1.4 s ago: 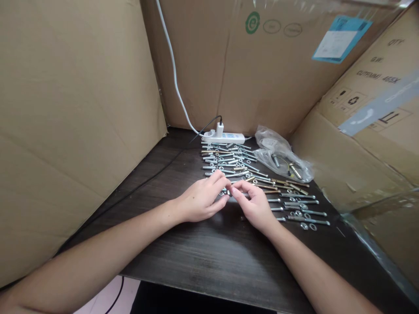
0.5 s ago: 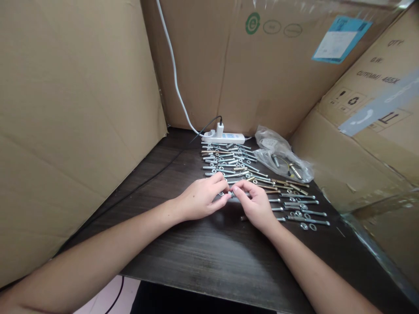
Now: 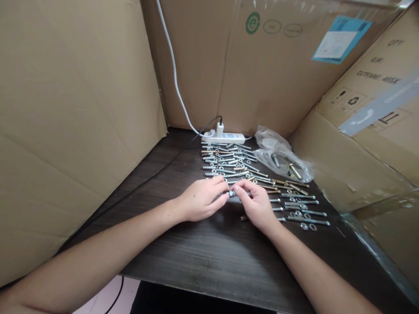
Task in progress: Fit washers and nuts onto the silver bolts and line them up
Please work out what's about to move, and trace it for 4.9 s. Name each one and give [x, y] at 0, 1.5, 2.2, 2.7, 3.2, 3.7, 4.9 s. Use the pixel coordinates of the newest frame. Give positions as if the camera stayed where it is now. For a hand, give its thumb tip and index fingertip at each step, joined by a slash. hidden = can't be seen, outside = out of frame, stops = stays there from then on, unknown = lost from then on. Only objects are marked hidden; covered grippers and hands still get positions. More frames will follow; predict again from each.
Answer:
silver bolt with nut: [229, 193] [236, 184] [295, 170] [298, 171] [294, 167] hidden hidden
dark metal bolt sleeve: hidden [246, 216] [246, 216] [246, 216] [246, 216] [245, 215] [239, 189]
silver bolt: hidden hidden [273, 218] [273, 218] [273, 218] [265, 218] [250, 196]
left hand: [228, 197]/[228, 197] [240, 189]/[233, 189] [236, 198]/[241, 199] [238, 204]/[244, 203] [245, 220]/[241, 215] [241, 217]/[237, 213] [238, 193]/[237, 190]
right hand: [234, 187]/[233, 195] [243, 179]/[241, 189] [294, 171]/[290, 168] [297, 170]/[294, 168] [297, 170]/[292, 166] [276, 216]/[273, 218] [255, 204]/[262, 204]

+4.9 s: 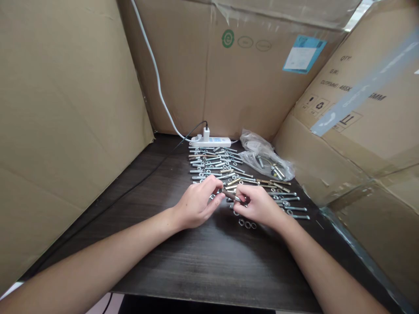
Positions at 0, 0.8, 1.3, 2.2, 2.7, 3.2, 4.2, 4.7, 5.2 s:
dark metal bolt sleeve: [224, 191] [227, 188] [226, 194] [223, 188] [226, 202] [228, 206] stops
silver bolt: [234, 198] [227, 199] [226, 204] [223, 195] [226, 204] [227, 208] stops
thin spring washer: [253, 226] [253, 226] [253, 226] [253, 226] [253, 226] [254, 223] [255, 182] hidden hidden
flat silver washer: [247, 225] [247, 225] [247, 225] [247, 225] [247, 225] [247, 225] [247, 225] [248, 225] [252, 205]
left hand: [222, 195]/[222, 193] [227, 207]/[227, 183] [225, 212]/[231, 181] [222, 204]/[226, 177] [223, 212]/[232, 188] [224, 217]/[234, 191] [225, 219]/[235, 192] stops
right hand: [240, 205]/[246, 204] [227, 195]/[228, 193] [226, 198]/[224, 194] [229, 199]/[225, 194] [259, 230]/[256, 227] [258, 227]/[256, 229] [259, 184]/[259, 187] [251, 230]/[249, 225] [252, 207]/[251, 208]

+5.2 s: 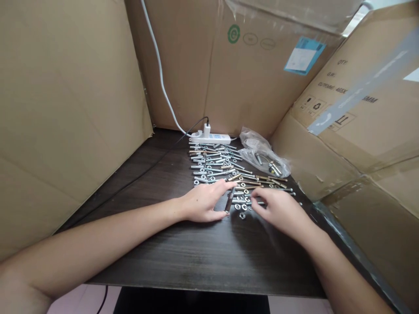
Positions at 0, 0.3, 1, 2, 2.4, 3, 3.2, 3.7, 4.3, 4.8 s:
dark metal bolt sleeve: [230, 200] [227, 189] [230, 191] [224, 190] [228, 193] [226, 187] [228, 188] [228, 187] [226, 180] [226, 180]
silver bolt: [229, 201] [227, 189] [231, 186] [231, 191] [233, 193] [233, 188] [234, 189] [234, 188] [233, 180] [233, 180]
flat silver washer: [252, 199] [231, 175] [235, 175] [234, 178] [239, 184] [245, 179] [240, 184] [240, 181] [239, 179] [242, 177]
left hand: [226, 215]/[236, 186] [227, 203]/[231, 173] [229, 205]/[234, 175] [227, 196]/[226, 186] [222, 201]/[221, 196] [222, 190]/[220, 190] [222, 191]/[221, 191] [222, 191]/[221, 191] [220, 184]/[219, 184] [220, 181]/[219, 181]
right hand: [252, 200]/[251, 202] [233, 178]/[231, 181] [237, 176]/[230, 179] [239, 178]/[235, 181] [244, 185]/[239, 189] [248, 181]/[244, 183] [242, 184]/[243, 187] [241, 183]/[243, 186] [240, 180]/[242, 182] [243, 178]/[243, 182]

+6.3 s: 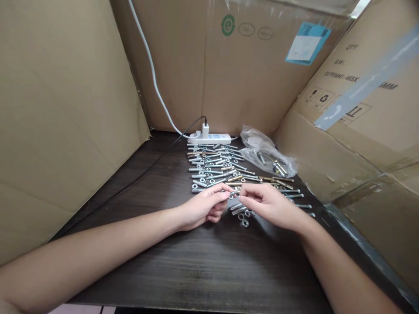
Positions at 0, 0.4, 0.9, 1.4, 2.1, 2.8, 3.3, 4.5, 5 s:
silver hex nut: [245, 223] [245, 223] [244, 224] [243, 204] [251, 178] [241, 186] [233, 191] [232, 198] [233, 198]
left hand: [230, 194]/[230, 196] [230, 194]/[233, 197] [233, 197]/[232, 200] [232, 197]/[231, 202] [236, 197]/[233, 204] [229, 190]/[229, 200] [229, 188]/[228, 197] [235, 199]/[229, 205] [235, 200]/[230, 206]
right hand: [240, 200]/[247, 208] [249, 217]/[249, 218] [251, 229]/[248, 225] [246, 212]/[245, 209] [251, 176]/[249, 181] [241, 187]/[240, 189] [236, 195]/[234, 190] [233, 195]/[242, 209] [232, 197]/[241, 209]

